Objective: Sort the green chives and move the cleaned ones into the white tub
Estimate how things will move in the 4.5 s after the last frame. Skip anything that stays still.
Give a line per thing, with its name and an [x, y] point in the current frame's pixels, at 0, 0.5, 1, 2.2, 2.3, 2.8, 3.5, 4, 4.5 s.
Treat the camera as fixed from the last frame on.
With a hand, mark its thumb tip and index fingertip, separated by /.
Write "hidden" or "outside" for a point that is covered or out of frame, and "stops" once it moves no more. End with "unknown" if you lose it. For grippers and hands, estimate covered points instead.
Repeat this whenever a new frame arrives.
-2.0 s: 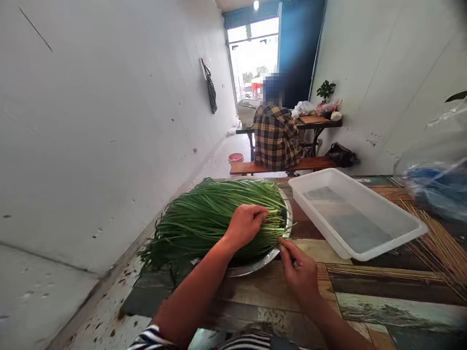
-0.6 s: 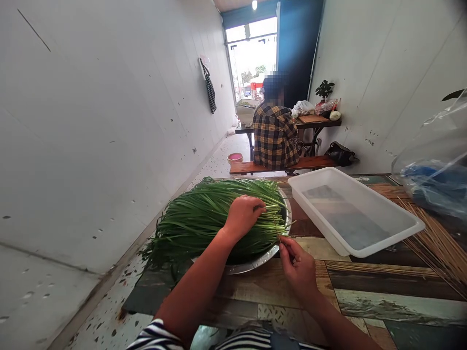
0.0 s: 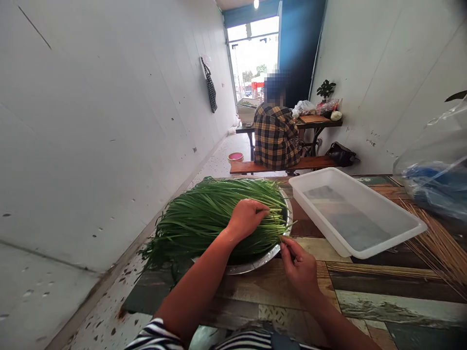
left hand: [268, 211]/[272, 212] [268, 211]/[272, 212] [268, 211]/[272, 211] [266, 213]/[271, 215] [267, 218]/[269, 220] [265, 229]/[269, 232] [269, 213]/[272, 216] stops

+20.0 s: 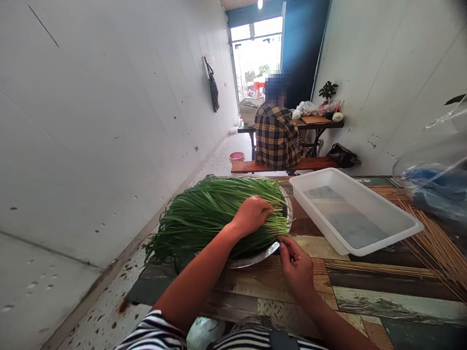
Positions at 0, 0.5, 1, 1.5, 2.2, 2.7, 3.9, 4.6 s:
left hand: [272, 210]/[274, 214] [272, 211]/[274, 214] [272, 209]/[274, 214] [272, 210]/[274, 214] [273, 215]/[275, 220] [264, 212]/[264, 213] [272, 209]/[273, 212] [272, 214]/[275, 220]

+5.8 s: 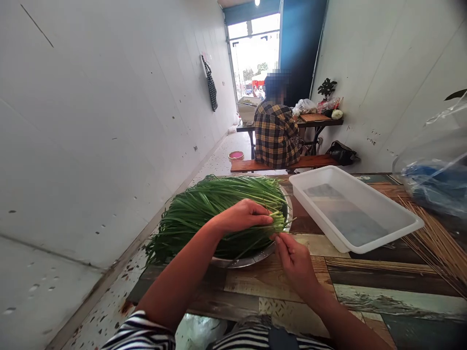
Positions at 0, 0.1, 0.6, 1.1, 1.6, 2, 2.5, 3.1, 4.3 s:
small bunch of green chives: [259, 233] [260, 235] [266, 230] [267, 227] stops
left hand: [274, 221]/[269, 225] [267, 211]/[271, 204] [269, 206]/[268, 207] [265, 200]/[270, 201] [267, 199]/[270, 199] [267, 199]/[271, 199] [267, 199]/[271, 199] [270, 205]/[275, 205] [267, 198]/[271, 198]
right hand: [277, 243]/[269, 249] [277, 252]/[268, 255] [280, 240]/[276, 243] [282, 236]/[277, 239] [282, 235]/[277, 241] [282, 235]/[276, 239] [282, 236]/[278, 241] [282, 234]/[277, 240] [283, 235]/[277, 237]

